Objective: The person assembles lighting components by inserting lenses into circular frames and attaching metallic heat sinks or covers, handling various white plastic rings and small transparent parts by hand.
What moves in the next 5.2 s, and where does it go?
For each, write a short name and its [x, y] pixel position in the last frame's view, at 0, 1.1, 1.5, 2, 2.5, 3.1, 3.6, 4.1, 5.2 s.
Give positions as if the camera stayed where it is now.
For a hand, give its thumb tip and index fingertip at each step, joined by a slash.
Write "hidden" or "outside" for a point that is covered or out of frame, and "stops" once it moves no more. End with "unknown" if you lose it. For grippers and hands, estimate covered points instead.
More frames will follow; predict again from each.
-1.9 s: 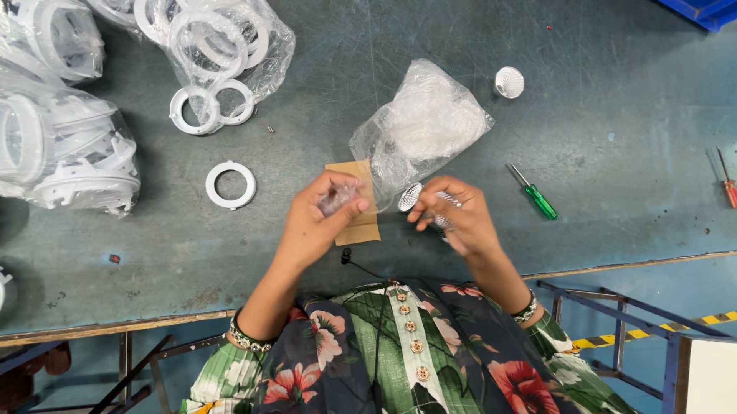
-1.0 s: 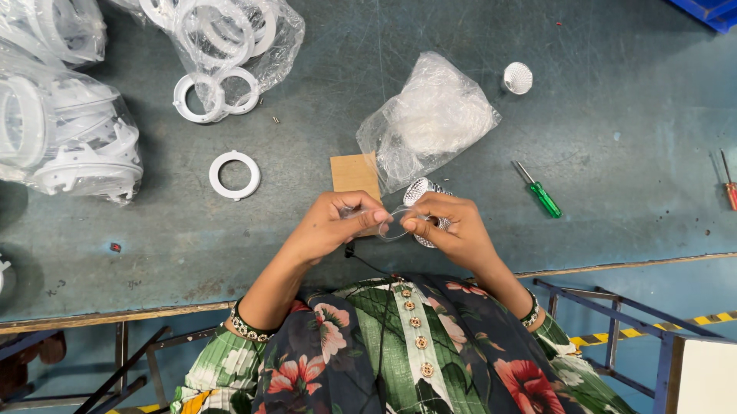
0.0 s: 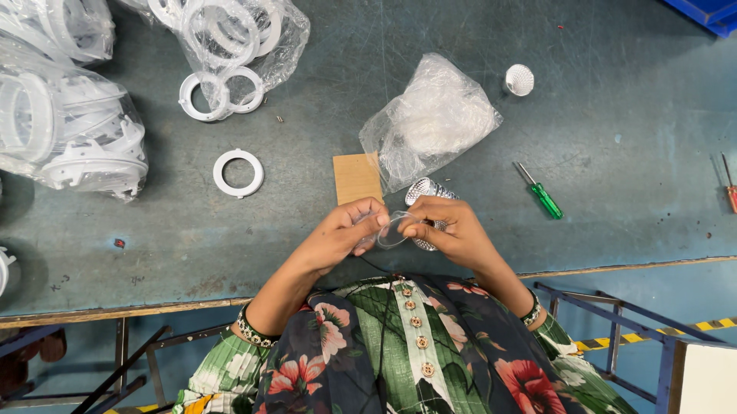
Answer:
clear round lens: [394, 230] [362, 201] [367, 194] stops
crumpled clear protective film: [364, 221] [331, 196] [330, 193] [323, 189] [323, 192] [322, 194] [326, 174] [327, 175] [309, 175]
silver reflector cup: [418, 190] [396, 214] [403, 167] [406, 153] stops
short stack of silver reflector cups: hidden hidden hidden outside outside outside [568, 162] [521, 166] [507, 182]
left hand: [382, 218]/[384, 227] [349, 191]/[345, 186] [351, 187]/[346, 180] [342, 177]/[338, 174] [338, 167]/[335, 166] [340, 165]/[338, 163] [348, 165]/[344, 163] [348, 167]/[344, 164] [333, 170]/[332, 167]
right hand: [408, 231]/[404, 229] [385, 232]/[383, 201] [405, 189]/[400, 147] outside outside outside [555, 166]/[569, 133] [521, 182]/[501, 163] [498, 221]/[478, 165]

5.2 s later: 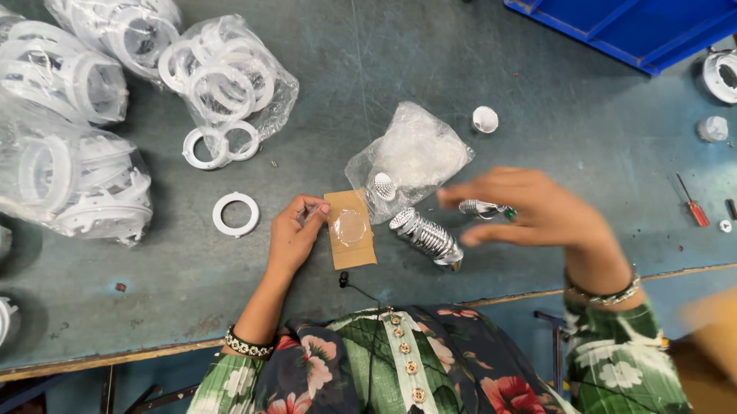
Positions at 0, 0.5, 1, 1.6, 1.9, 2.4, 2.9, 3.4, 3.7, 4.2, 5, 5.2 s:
clear round lens: [349, 227] [353, 223] [346, 232] [339, 238] [335, 235] [338, 229] [336, 231] [335, 230] [336, 226] [335, 227] [339, 208] [344, 209]
crumpled clear protective film: [304, 215] [317, 221] [330, 228] [315, 243] [314, 242] [316, 238] [314, 237] [315, 234] [315, 231] [318, 231] [312, 215] [328, 215]
silver reflector cup: [485, 120] [485, 120] [495, 122] [503, 24] [488, 25] [475, 26] stops
left hand: [325, 210]/[325, 207] [356, 237]/[346, 205] [347, 237]/[338, 214] [336, 243]/[327, 230] [335, 240]/[326, 232] [335, 236]/[327, 227] [335, 234]/[327, 226] [334, 233]/[327, 225] [334, 230]/[326, 222] [337, 230]/[328, 222] [335, 211]/[333, 210] [353, 212]/[350, 207]
right hand: [471, 243]/[449, 195] [446, 221]/[446, 192] [483, 151]/[486, 98] [483, 46]/[503, 24] [469, 45]/[489, 26] [525, 52]/[555, 6] outside outside outside outside [447, 197]/[441, 148] [415, 227]/[417, 181]

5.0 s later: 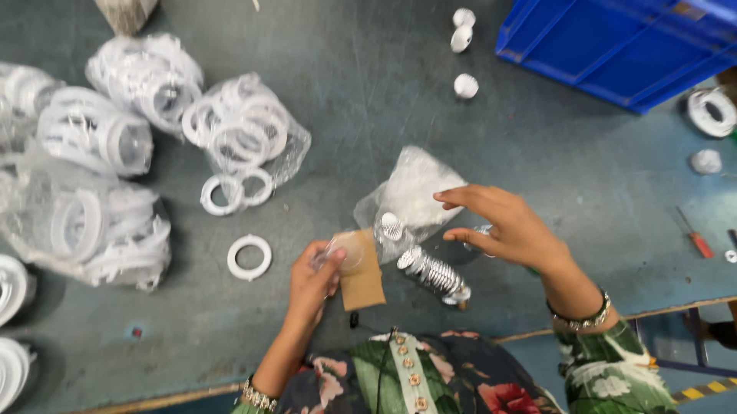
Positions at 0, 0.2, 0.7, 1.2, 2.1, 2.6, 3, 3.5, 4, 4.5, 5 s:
clear round lens: [347, 251] [352, 251] [362, 257] [364, 270] [375, 268] [373, 270] [364, 262] [375, 263] [377, 261] [382, 262] [379, 269]
crumpled clear protective film: [321, 259] [337, 259] [340, 271] [345, 275] [338, 280] [339, 279] [338, 275] [348, 269] [338, 265] [328, 264] [344, 268]
left hand: [343, 254]/[341, 253] [360, 254]/[358, 250] [365, 264]/[358, 267] [368, 271]/[362, 272] [356, 268]/[362, 270] [360, 270]/[364, 271] [355, 266]/[357, 269] [364, 262]/[359, 262] [345, 260]/[338, 255] [335, 257]/[329, 256] [327, 263]/[338, 260]
right hand: [448, 238]/[439, 194] [420, 268]/[419, 225] [370, 294]/[363, 242] [366, 294]/[361, 253] [371, 293]/[363, 242] [371, 295]/[363, 245] [363, 288]/[363, 239] [383, 259]/[377, 251] [384, 254]/[379, 254] [393, 253]/[387, 255] [394, 257]/[389, 261]

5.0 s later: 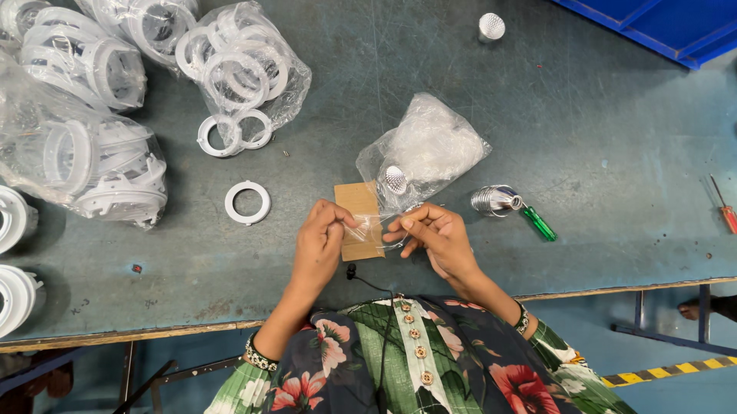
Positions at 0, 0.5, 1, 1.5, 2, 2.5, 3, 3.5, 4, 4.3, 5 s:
clear round lens: [391, 232] [381, 239] [352, 231] [365, 227] [365, 229] [367, 217] [392, 238] [390, 254] [389, 256] [398, 252] [439, 225]
crumpled clear protective film: [355, 229] [356, 258] [333, 254] [343, 240] [345, 240] [347, 231] [370, 242] [369, 258] [359, 253] [350, 246] [356, 237]
silver reflector cup: [491, 26] [491, 26] [491, 26] [491, 26] outside hidden hidden hidden hidden hidden hidden
open cardboard box: hidden outside outside [379, 53] stops
left hand: [337, 222]/[349, 220] [363, 228]/[369, 233] [336, 226]/[341, 230] [353, 222]/[355, 227] [355, 223]/[356, 226] [355, 210]/[357, 213] [387, 236]/[388, 235] [379, 244]/[380, 252] [377, 251]/[371, 250] [370, 242]/[364, 246] [360, 224]/[355, 207]
right hand: [408, 221]/[402, 224] [413, 217]/[408, 212] [400, 46]/outside outside outside [435, 91]/[432, 45] [397, 256]/[404, 212] [397, 269]/[386, 238] [397, 264]/[385, 241] [412, 259]/[399, 233] [465, 220]/[441, 192]

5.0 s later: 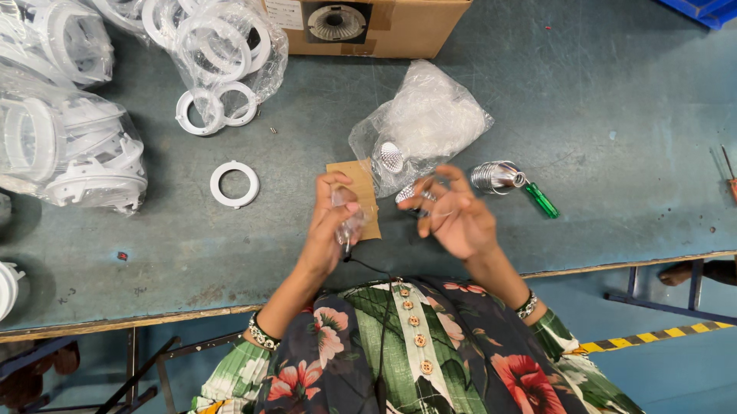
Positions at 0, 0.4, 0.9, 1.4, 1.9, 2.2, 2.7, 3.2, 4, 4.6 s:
crumpled clear protective film: [348, 219] [355, 181] [341, 183] [374, 151] [372, 139] [339, 144] hidden hidden hidden hidden
silver reflector cup: [390, 158] [390, 158] [382, 150] [404, 193] [427, 209] [420, 219] [422, 225] [425, 226] [427, 211] [429, 212]
left hand: [352, 205]/[346, 187] [378, 183]/[377, 174] [339, 190]/[326, 160] [379, 161]/[372, 119] [374, 165]/[404, 143] [341, 158]/[363, 134] [363, 175]/[396, 166] [385, 151]/[410, 140] [436, 116]/[449, 99] [403, 156]/[426, 120]
right hand: [463, 199]/[437, 169] [439, 154]/[432, 151] [389, 168]/[375, 136] [413, 214]/[404, 182] [425, 231]/[426, 197] [417, 241]/[417, 208] [417, 244]/[417, 212] [416, 248]/[420, 215] [418, 232]/[421, 202] [417, 234]/[423, 203]

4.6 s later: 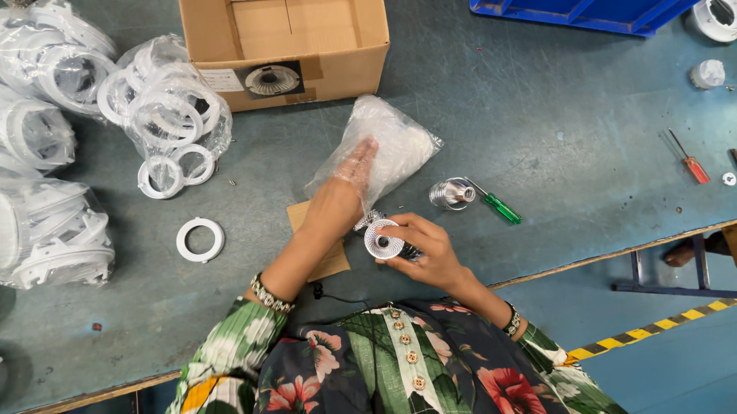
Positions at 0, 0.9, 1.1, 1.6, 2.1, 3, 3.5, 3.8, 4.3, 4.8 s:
clear round lens: hidden hidden hidden hidden [376, 242] [361, 242] [335, 247] [346, 253] [347, 250] [347, 240]
silver reflector cup: [385, 239] [392, 229] [371, 230] [351, 244] [362, 245] [348, 244] [334, 247] [344, 253] [347, 250] [347, 240]
left hand: [361, 188]/[376, 152] [340, 189]/[347, 173] [330, 238]/[343, 220] [340, 254]/[349, 228] [368, 268]/[358, 227] [361, 265]/[355, 225] [324, 247]/[342, 223] [322, 249]/[354, 234] [336, 257]/[348, 228] [336, 251]/[340, 223]
right hand: [384, 260]/[382, 231] [384, 252]/[387, 214] [369, 253]/[369, 208] [369, 274]/[367, 218] [391, 202]/[356, 207] [409, 211]/[352, 203] [385, 239]/[354, 205] [348, 283]/[337, 225] [348, 270]/[340, 229] [347, 268]/[349, 217]

